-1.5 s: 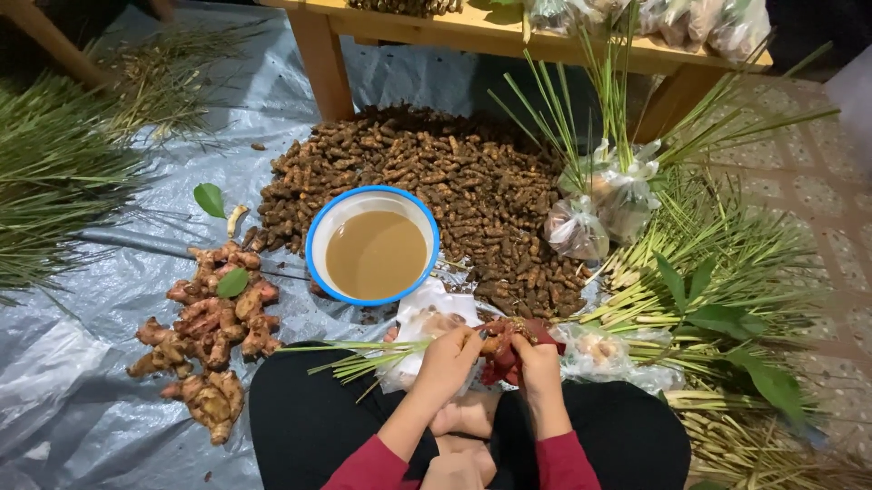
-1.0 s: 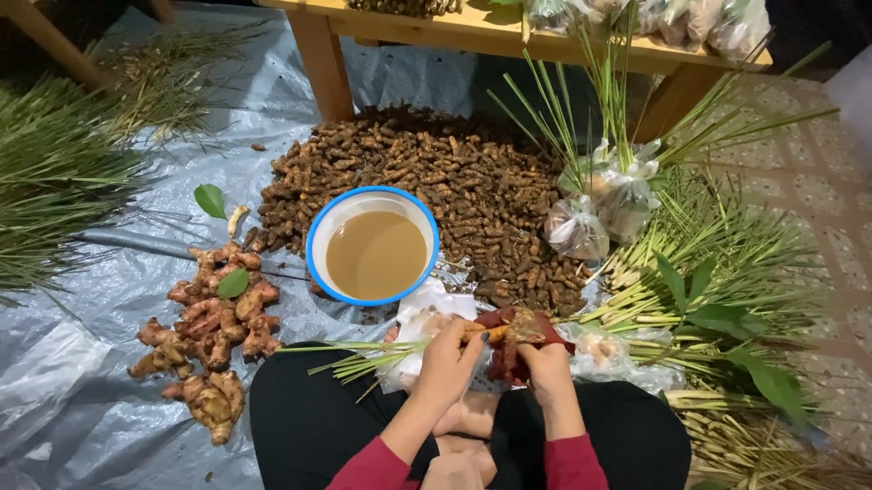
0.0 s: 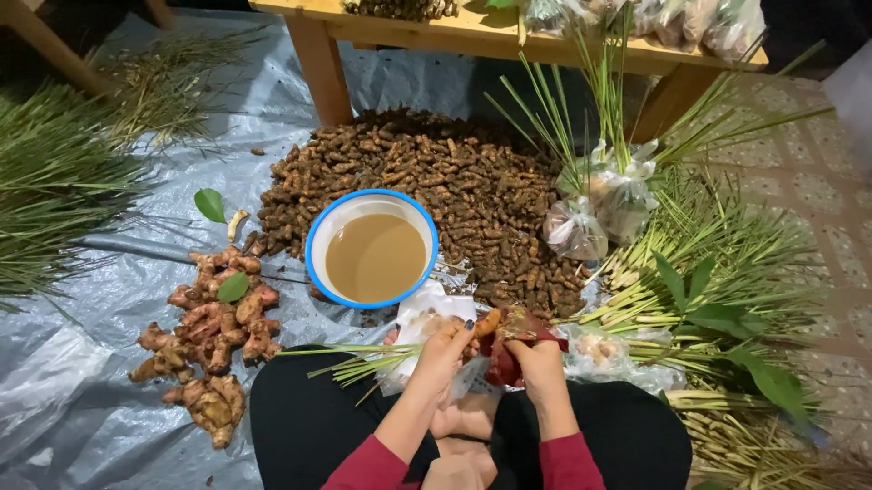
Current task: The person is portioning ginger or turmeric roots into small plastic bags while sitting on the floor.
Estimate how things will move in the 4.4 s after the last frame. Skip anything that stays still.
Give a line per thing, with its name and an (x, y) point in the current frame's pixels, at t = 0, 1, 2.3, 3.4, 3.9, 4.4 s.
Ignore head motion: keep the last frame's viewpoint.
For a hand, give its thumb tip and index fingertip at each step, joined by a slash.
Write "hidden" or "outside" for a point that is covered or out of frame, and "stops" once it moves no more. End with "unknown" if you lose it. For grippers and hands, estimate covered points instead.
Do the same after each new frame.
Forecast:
right hand: (512, 345)/(507, 333) (500, 345)/(493, 354) (515, 339)/(512, 348) (502, 333)/(496, 336) (526, 325)/(518, 345) (502, 343)/(503, 355)

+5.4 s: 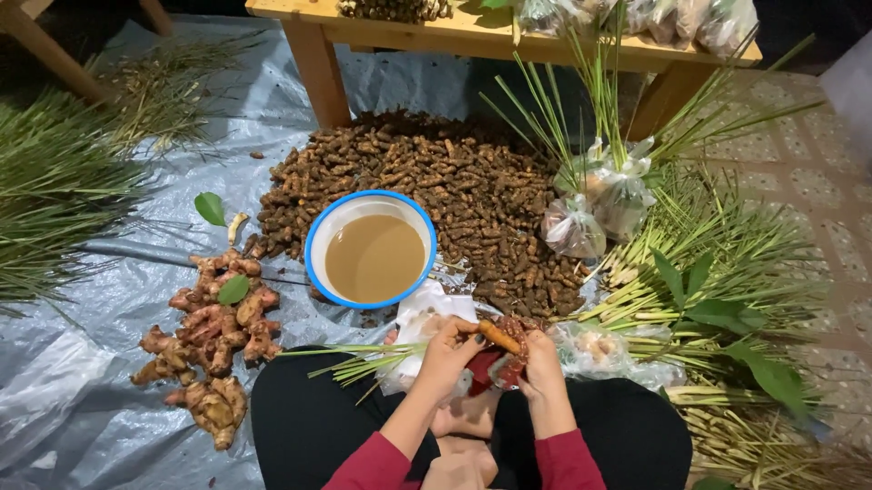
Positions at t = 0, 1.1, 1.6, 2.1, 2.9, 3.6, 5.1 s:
orange turmeric root: (497, 335) (474, 328) (485, 329) stops
dark red cloth: (500, 354) (512, 339) (512, 348) stops
left hand: (483, 337)/(479, 329) (477, 335)/(468, 342) (480, 338)/(477, 340) (465, 326)/(467, 331) stops
right hand: (509, 313)/(517, 331) (498, 349)/(498, 344) (517, 334)/(511, 344) (530, 336)/(534, 345) (524, 333)/(518, 337) (521, 339)/(517, 344) (521, 334)/(524, 351)

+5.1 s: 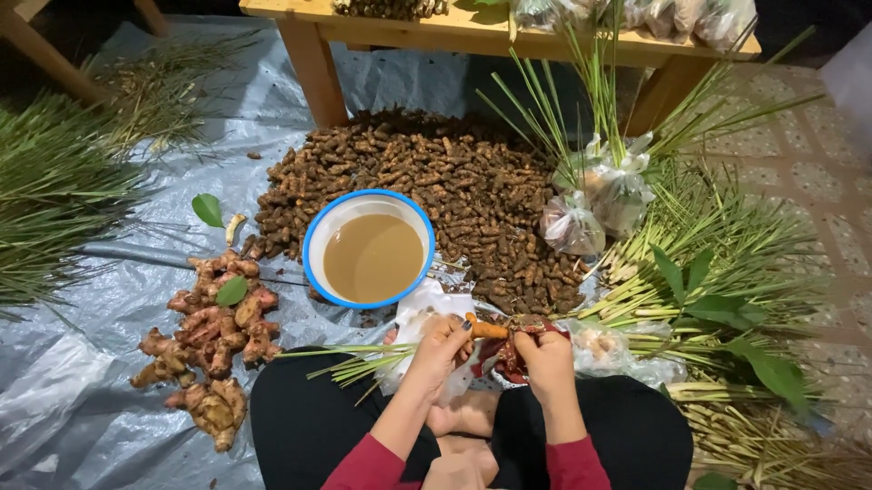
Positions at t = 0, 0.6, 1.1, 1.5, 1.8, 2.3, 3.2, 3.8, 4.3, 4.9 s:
orange turmeric root: (488, 328) (489, 332) (487, 332) (483, 329) (485, 334) (485, 328) (475, 328) (477, 331) (469, 326) (469, 327)
dark red cloth: (515, 350) (517, 350) (510, 329) (514, 342) (511, 340) (508, 343) (501, 344) (502, 349) (499, 339) (495, 345)
left hand: (466, 330)/(465, 335) (474, 337)/(471, 335) (477, 340)/(475, 335) (482, 350)/(482, 343) (475, 350)/(478, 336) (467, 338)/(466, 330) (463, 338)/(462, 334) (462, 336)/(457, 334) stops
right hand: (520, 336)/(523, 353) (523, 329)/(517, 340) (523, 337)/(507, 317) (506, 335)/(498, 340) (502, 336)/(494, 342) (513, 329)/(496, 312) (504, 341)/(500, 340) (508, 337)/(505, 340) (484, 350)/(489, 342) (499, 329)/(501, 349)

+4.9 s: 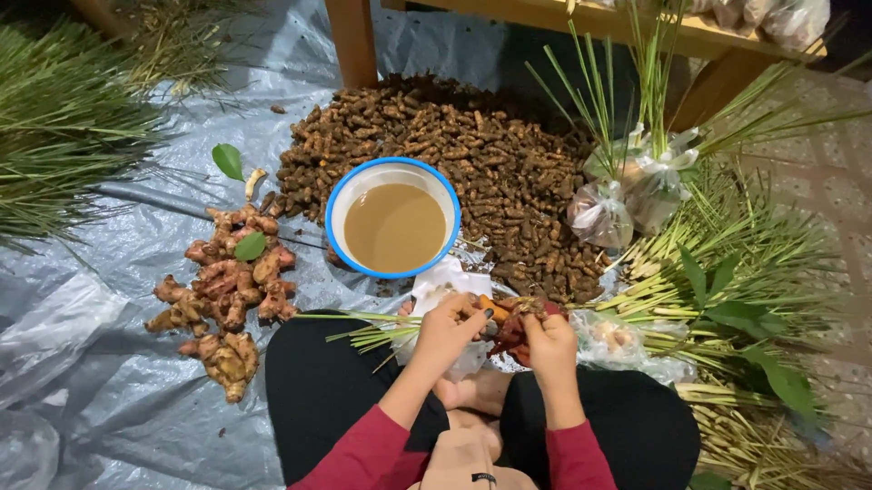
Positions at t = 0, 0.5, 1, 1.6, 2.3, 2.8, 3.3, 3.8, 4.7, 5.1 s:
orange turmeric root: (493, 309) (437, 300) (423, 303) (457, 330) (472, 332) (478, 327) (450, 331) hidden hidden hidden
small clear plastic bag with lemongrass stalks: (414, 339) (414, 339) (414, 339) (439, 319) (448, 318) (453, 313) (446, 311) (423, 306) (445, 306) (443, 312)
left hand: (485, 315)/(480, 320) (427, 305)/(421, 305) (416, 314)/(411, 307) (446, 335)/(446, 323) (438, 351)/(427, 332) (427, 326)/(423, 325) (414, 320)/(414, 324) (416, 360)/(422, 343) (441, 314)/(443, 302) (437, 328)/(430, 320)
right hand: (524, 314)/(525, 334) (539, 340)/(551, 343) (520, 321)/(538, 317) (487, 336)/(486, 332) (503, 332)/(505, 327) (503, 320)/(504, 310) (486, 349)/(474, 327) (448, 314)/(424, 296) (463, 295)/(467, 288) (475, 323)/(460, 293)

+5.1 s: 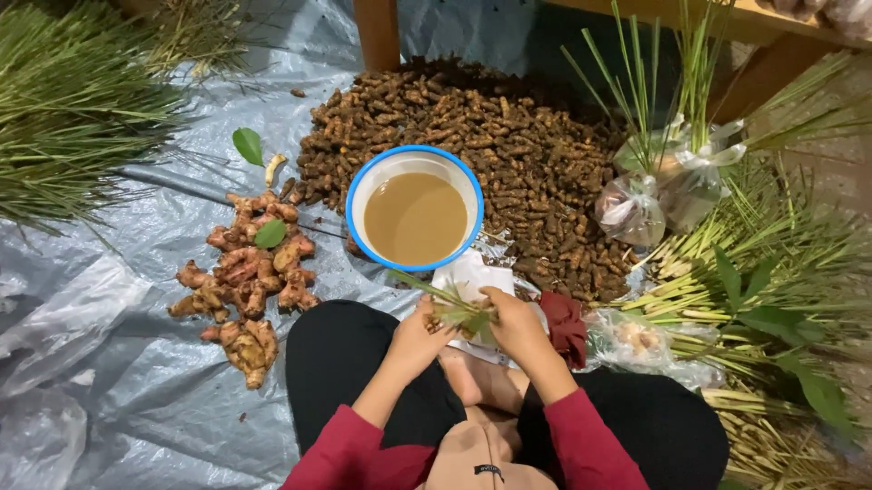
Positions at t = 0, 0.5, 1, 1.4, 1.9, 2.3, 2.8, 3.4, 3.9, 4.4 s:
left hand: (456, 327)/(448, 317) (434, 340)/(441, 326) (434, 342)/(440, 339) (437, 350)/(441, 324) (426, 346)/(425, 324) (439, 341)/(439, 318) (451, 322)/(454, 293) (456, 324)/(450, 302) stops
right hand: (494, 322)/(480, 290) (488, 387)/(486, 373) (495, 385)/(485, 366) (582, 354)/(578, 327) (580, 352)/(578, 329) (565, 347)/(575, 326) (511, 362)/(498, 353) (479, 325)/(471, 322) (482, 326)/(476, 317) (486, 327)/(484, 330)

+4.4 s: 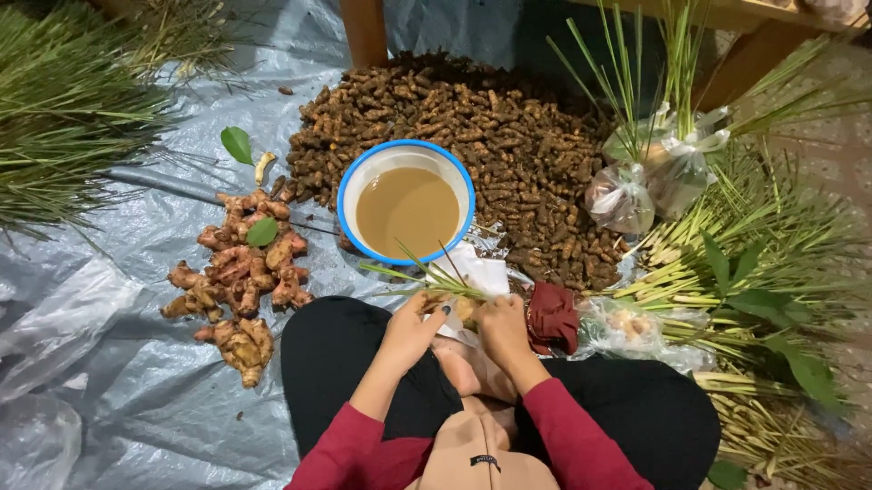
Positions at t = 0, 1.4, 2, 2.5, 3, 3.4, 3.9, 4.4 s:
small clear plastic bag with lemongrass stalks: (461, 305) (456, 305) (467, 300) (477, 291) (486, 298) (489, 288) (482, 309) (483, 302)
left hand: (447, 310)/(446, 297) (435, 316)/(425, 302) (450, 282)/(442, 262) (466, 276)/(449, 262) (473, 291)/(478, 276) (468, 275)/(466, 272) (483, 290)/(486, 291) (488, 276)/(487, 275)
right hand: (480, 319)/(478, 322) (470, 311)/(496, 289) (473, 297)/(477, 285) (492, 276)/(495, 263) (489, 279)/(489, 263) (523, 274)/(511, 271) (487, 288)/(481, 264) (497, 281)/(496, 277)

